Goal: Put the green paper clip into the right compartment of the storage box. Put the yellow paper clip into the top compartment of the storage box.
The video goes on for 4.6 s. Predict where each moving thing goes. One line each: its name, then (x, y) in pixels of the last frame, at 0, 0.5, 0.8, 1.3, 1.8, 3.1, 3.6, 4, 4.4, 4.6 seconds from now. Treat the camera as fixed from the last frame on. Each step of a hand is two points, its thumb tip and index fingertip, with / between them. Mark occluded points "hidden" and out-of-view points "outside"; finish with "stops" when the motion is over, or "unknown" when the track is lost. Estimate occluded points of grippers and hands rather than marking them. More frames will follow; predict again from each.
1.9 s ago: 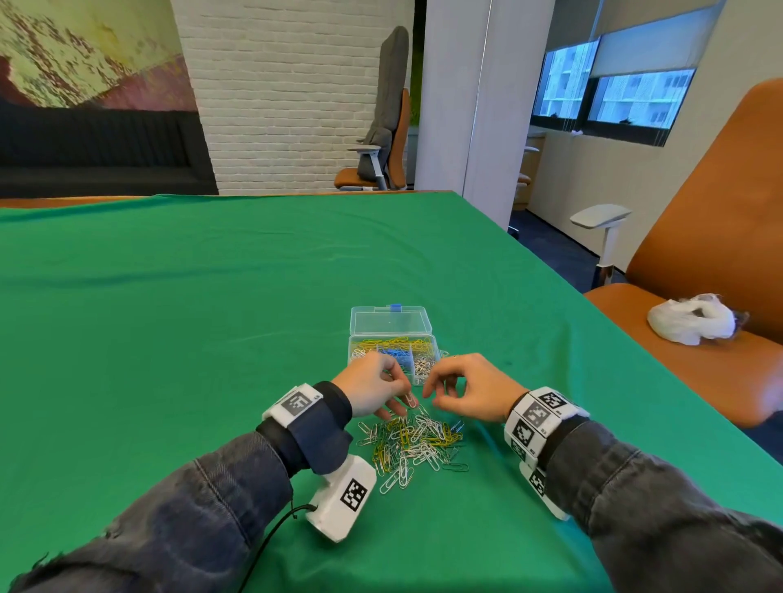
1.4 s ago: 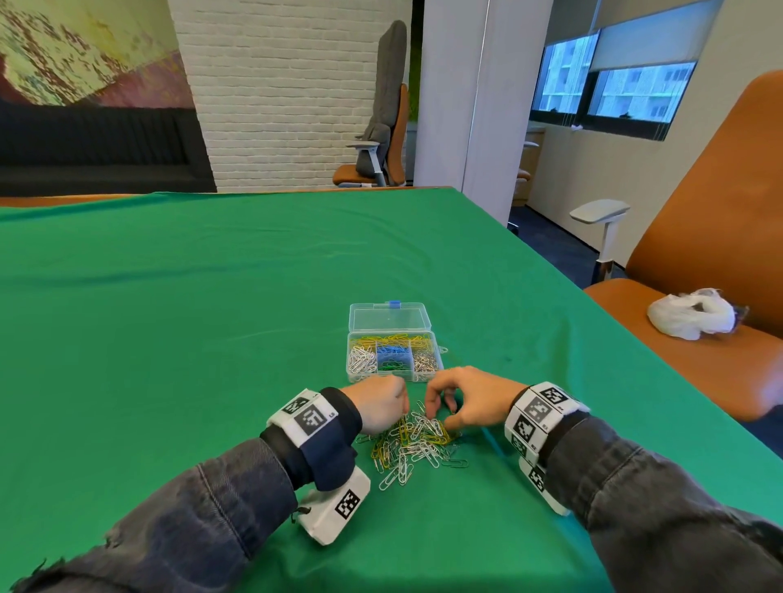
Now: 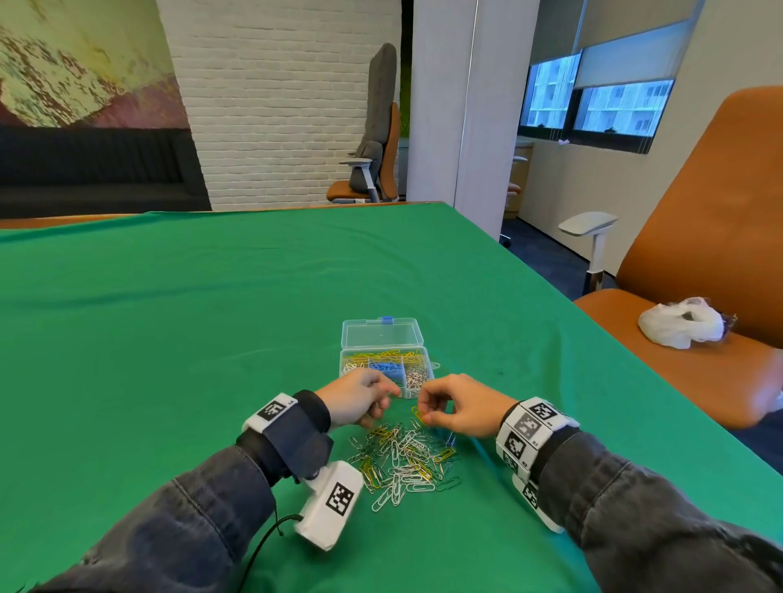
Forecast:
white paper clips: (369, 382) (347, 363) (349, 367) hidden hidden hidden hidden hidden hidden hidden
left hand: (388, 385)/(397, 395) (344, 354)/(361, 353) (343, 354)/(355, 354) (359, 347)/(366, 341) (419, 398)/(412, 401) (384, 436)/(383, 427) (393, 442)/(390, 418) (400, 460)/(395, 446) (416, 426)/(407, 414) (414, 425)/(404, 422)
right hand: (425, 416)/(424, 417) (425, 416)/(425, 417) (425, 417)/(426, 419) (423, 411)/(426, 413) (418, 409)/(422, 396) (414, 433)/(405, 417) (425, 424)/(425, 426) (412, 443)/(418, 435) (413, 420)/(418, 411) (412, 417)/(419, 405)

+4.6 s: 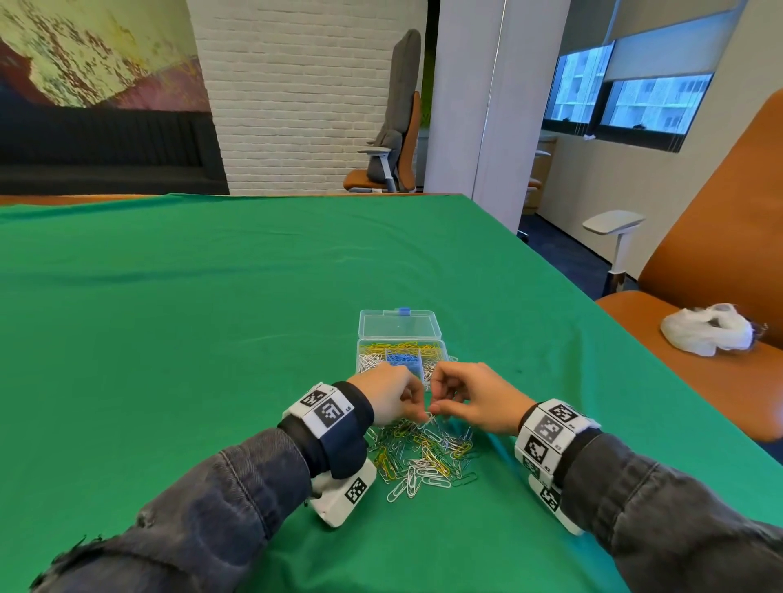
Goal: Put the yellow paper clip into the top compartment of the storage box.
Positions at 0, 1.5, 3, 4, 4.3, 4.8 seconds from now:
silver paper clip: hidden hidden hidden (438, 409) (436, 367) hidden
left hand: (431, 418)/(420, 414) (411, 379)/(404, 376) (397, 414)/(394, 401) (388, 437)/(381, 424) (387, 424)/(384, 410) (397, 408)/(391, 401)
right hand: (429, 410)/(437, 398) (428, 424)/(431, 422) (442, 411)/(443, 410) (441, 417)/(443, 411) (434, 365)/(439, 362) (409, 363)/(411, 365)

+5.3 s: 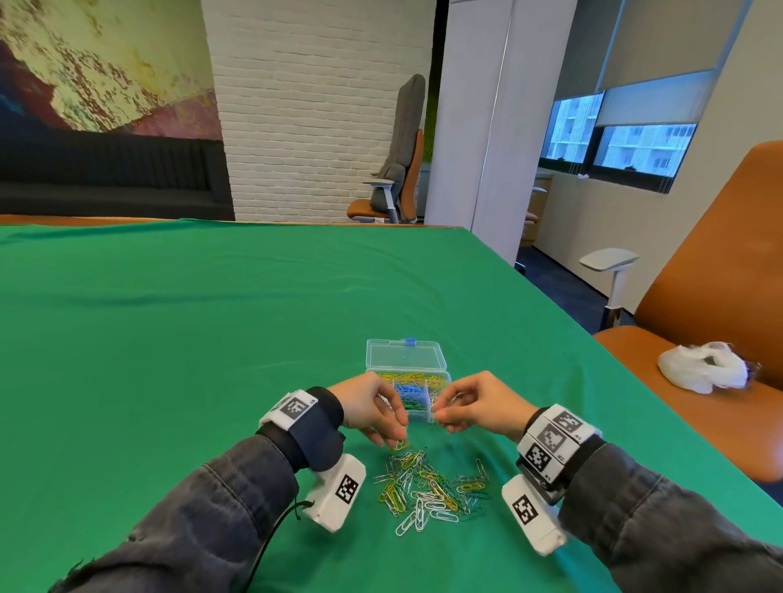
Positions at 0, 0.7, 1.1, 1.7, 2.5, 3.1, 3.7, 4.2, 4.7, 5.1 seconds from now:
green paper clip: (432, 413) (482, 409) (422, 391) hidden hidden hidden hidden hidden hidden hidden
yellow paper clip: hidden hidden hidden hidden hidden (472, 464) (439, 461) (447, 434) (455, 411) (460, 395)
left hand: (404, 437)/(401, 426) (441, 375)/(427, 373) (397, 461)/(382, 442) (395, 501)/(384, 464) (400, 501)/(392, 482) (400, 501)/(393, 482) (431, 451)/(423, 449) (432, 444)/(430, 451) (430, 425)/(426, 435) (418, 393)/(412, 406)
right hand: (436, 419)/(437, 414) (473, 430)/(472, 423) (421, 392)/(423, 390) (477, 471)/(487, 461) (458, 488)/(459, 479) (458, 453)/(463, 451) (427, 451)/(430, 449) (427, 457)/(434, 425) (434, 446)/(439, 419) (468, 400)/(467, 388)

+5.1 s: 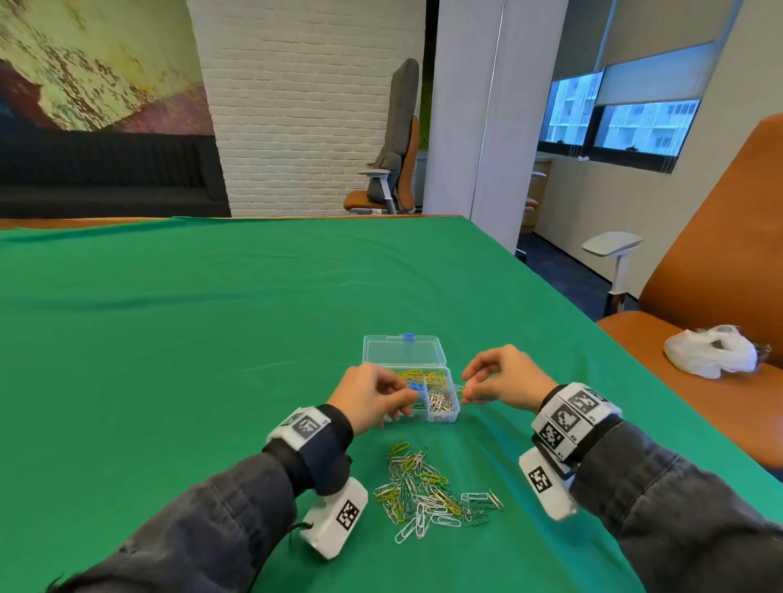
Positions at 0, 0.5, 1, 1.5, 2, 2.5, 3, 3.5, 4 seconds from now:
yellow paper clip: (460, 393) (477, 399) (466, 406) (466, 411) (472, 411) hidden hidden hidden hidden
left hand: (416, 392)/(410, 406) (452, 367)/(436, 381) (422, 387)/(418, 386) (416, 401)/(409, 388) (422, 392)/(410, 386) (416, 374)/(408, 375) (395, 498)/(388, 442) (411, 518)/(397, 475) (399, 475)/(393, 464)
right hand: (469, 396)/(467, 384) (488, 400)/(488, 390) (471, 405)/(473, 394) (472, 409)/(471, 400) (481, 411)/(479, 401) (448, 361)/(450, 355) (451, 415)/(448, 400) (487, 515)/(486, 499) (463, 490)/(468, 482)

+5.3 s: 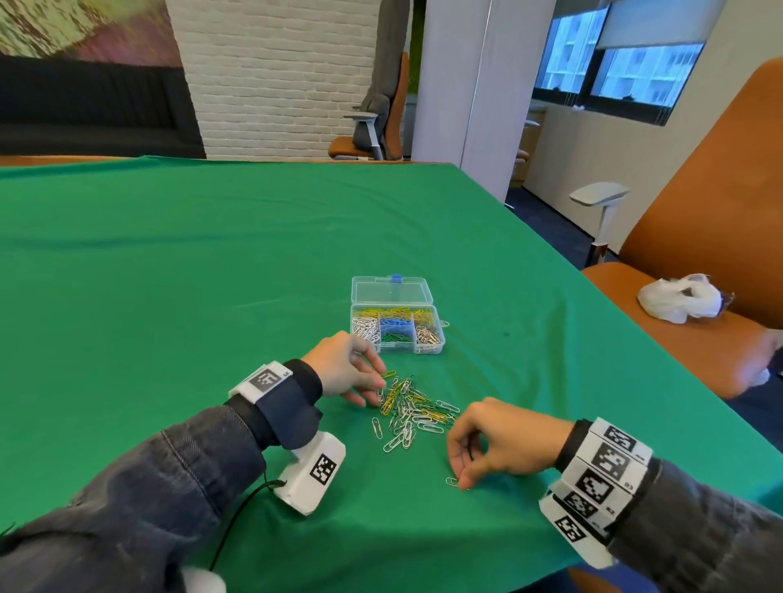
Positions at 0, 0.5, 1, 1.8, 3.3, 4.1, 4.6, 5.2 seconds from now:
silver paper clip: (453, 482) (443, 392) (437, 326) hidden hidden hidden hidden hidden
left hand: (382, 385)/(380, 375) (373, 403)/(374, 397) (384, 425)/(387, 414) (376, 438)/(377, 427) (383, 412)/(382, 392) (384, 386)/(376, 376) (391, 361)/(376, 341) (388, 418)/(363, 388)
right hand: (457, 488)/(459, 476) (450, 489)/(455, 479) (440, 327)/(440, 325) (404, 377)/(409, 376) (395, 389)/(393, 384) (413, 385)/(419, 377) (394, 373)/(393, 367) (422, 320)/(430, 323)

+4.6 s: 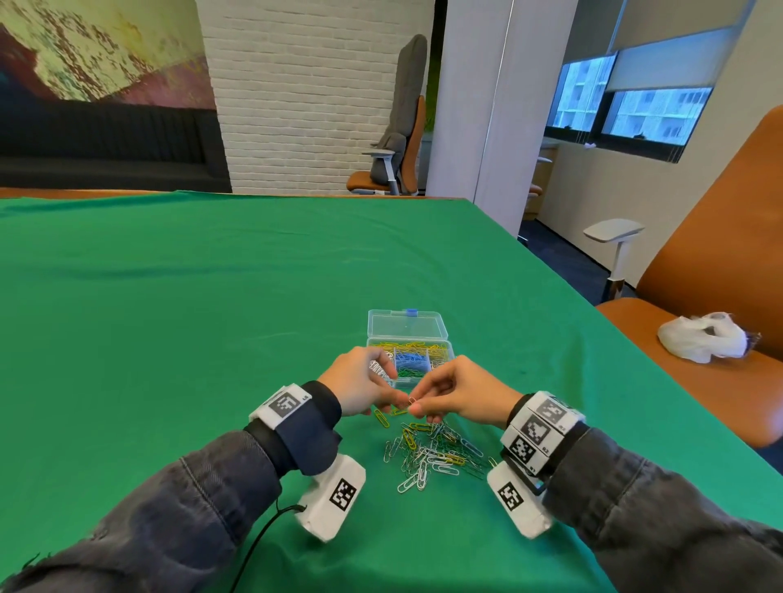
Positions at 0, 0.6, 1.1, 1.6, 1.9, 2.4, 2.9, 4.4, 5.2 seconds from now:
left hand: (407, 399)/(392, 378) (403, 456)/(378, 424) (395, 455)/(391, 447) (368, 429)/(370, 412) (367, 423)/(369, 412) (373, 416)/(377, 409) (391, 400)/(398, 399) (385, 433)/(372, 398) (401, 443)/(387, 409)
right hand: (410, 411)/(409, 404) (437, 357)/(446, 360) (402, 431)/(406, 424) (402, 434)/(402, 427) (402, 444)/(403, 441) (413, 405)/(405, 400) (403, 383)/(394, 399) (446, 374)/(455, 375) (461, 447)/(467, 438)

